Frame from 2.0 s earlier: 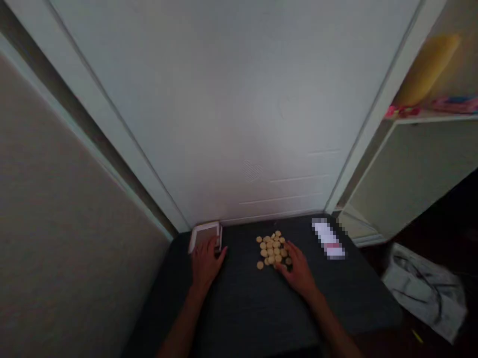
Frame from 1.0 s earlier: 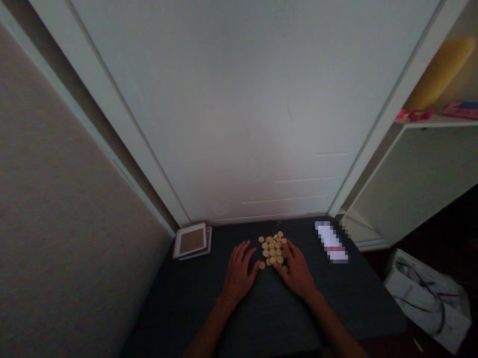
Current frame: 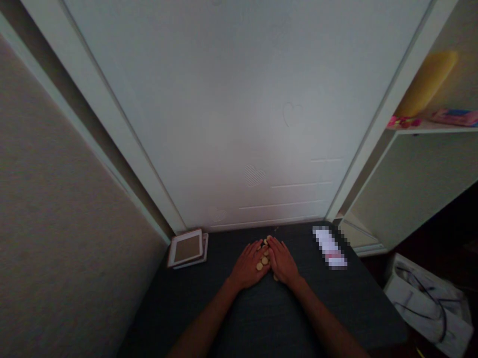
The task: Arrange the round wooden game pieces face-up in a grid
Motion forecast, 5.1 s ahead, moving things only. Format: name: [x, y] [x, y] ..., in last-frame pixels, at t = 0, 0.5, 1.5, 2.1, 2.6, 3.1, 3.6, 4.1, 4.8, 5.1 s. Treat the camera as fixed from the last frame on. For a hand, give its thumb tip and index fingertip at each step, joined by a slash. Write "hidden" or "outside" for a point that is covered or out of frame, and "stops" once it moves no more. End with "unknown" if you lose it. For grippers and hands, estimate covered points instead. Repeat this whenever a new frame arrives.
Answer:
left hand: [269, 267]/[270, 248] [258, 267]/[258, 248] [242, 279]/[244, 270] [251, 275]/[252, 266] [250, 277]/[252, 268] [232, 262]/[234, 258] [242, 261]/[243, 252] [244, 258]/[247, 252] [241, 243]/[243, 244] [249, 260]/[253, 252]
right hand: [270, 253]/[266, 241] [264, 251]/[259, 241] [276, 254]/[274, 251] [277, 266]/[275, 253] [267, 287]/[262, 266] [264, 291]/[260, 266] [264, 291]/[261, 265] [264, 291]/[260, 265] [265, 290]/[260, 264] [265, 287]/[259, 265]

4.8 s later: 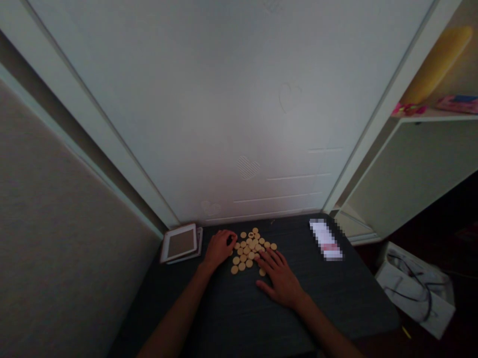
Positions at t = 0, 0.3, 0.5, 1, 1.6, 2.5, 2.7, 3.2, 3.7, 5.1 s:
left hand: [236, 238]/[238, 239] [244, 254]/[247, 246] [248, 254]/[253, 251] [227, 247]/[228, 245] [245, 248]/[246, 243] [233, 230]/[235, 229] [237, 235]/[238, 235] [241, 276]/[236, 240] [244, 273]/[243, 234] [249, 263]/[249, 235]
right hand: [260, 284]/[255, 259] [260, 281]/[254, 260] [257, 267]/[252, 259] [250, 260]/[250, 261] [276, 238]/[275, 239] [267, 235]/[266, 235] [267, 239]/[267, 237] [264, 285]/[264, 244] [261, 269]/[259, 232] [254, 264]/[250, 234]

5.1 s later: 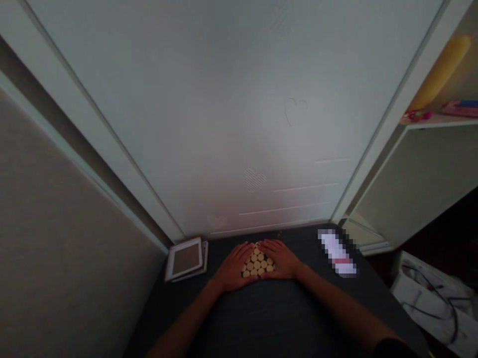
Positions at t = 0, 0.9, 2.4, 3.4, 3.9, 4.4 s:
left hand: [258, 280]/[257, 249] [254, 305]/[255, 274] [238, 286]/[243, 270] [232, 291]/[235, 279] [231, 291]/[234, 282] [230, 291]/[235, 285]
right hand: [264, 282]/[258, 248] [271, 295]/[264, 267] [277, 278]/[270, 264] [259, 244]/[257, 242] unknown

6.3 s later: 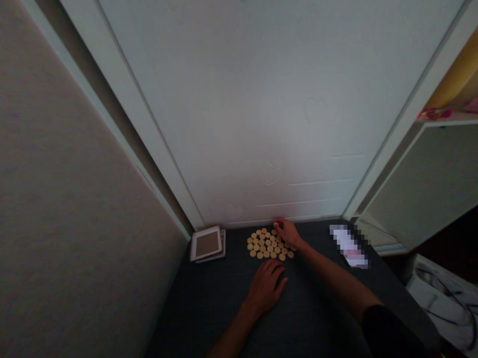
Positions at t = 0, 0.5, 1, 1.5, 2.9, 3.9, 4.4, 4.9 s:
round wooden piece with dark marking: hidden [273, 226] [305, 234] [299, 235] [288, 266] [283, 268] stops
left hand: [286, 281]/[289, 272] [295, 277]/[296, 267] [302, 272]/[303, 263] [257, 260]/[254, 254] [282, 272]/[286, 268] stops

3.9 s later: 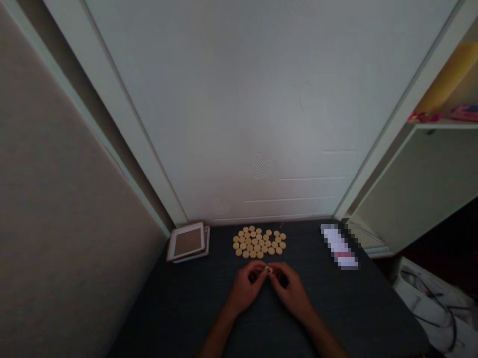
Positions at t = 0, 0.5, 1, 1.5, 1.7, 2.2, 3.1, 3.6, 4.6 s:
round wooden piece with dark marking: [269, 270] [270, 268] [269, 270] [271, 270] [274, 268] [292, 263] [303, 249] [305, 252] [299, 256]
left hand: [267, 273]/[269, 268] [269, 273]/[270, 267] [270, 275]/[271, 267] [270, 275]/[273, 270] [270, 275]/[272, 270] [266, 275]/[269, 272] [287, 249]/[289, 238] [289, 246]/[291, 239] [241, 257]/[240, 250]
right hand: [271, 276]/[268, 267] [274, 272]/[271, 262] [273, 272]/[270, 265] [273, 272]/[271, 267] [275, 271]/[273, 264] [288, 266]/[289, 260] [304, 252]/[302, 244] [303, 254]/[300, 249] [301, 256]/[297, 251]

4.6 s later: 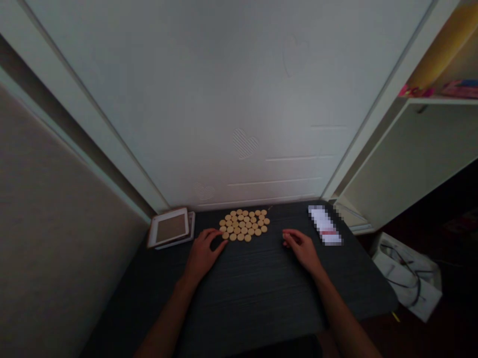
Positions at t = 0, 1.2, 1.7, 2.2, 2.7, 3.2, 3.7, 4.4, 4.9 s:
round wooden piece with dark marking: [285, 237] [281, 239] [281, 241] [283, 241] [283, 241] [270, 255] stops
left hand: [226, 241]/[224, 234] [219, 240]/[221, 232] [220, 241]/[222, 233] [219, 241]/[221, 235] [266, 254]/[269, 251] [270, 252]/[271, 253] stops
right hand: [286, 236]/[283, 232] [281, 244]/[278, 238] [283, 242]/[281, 240] [284, 240]/[284, 239] [284, 245]/[283, 235] [271, 260]/[268, 250] stops

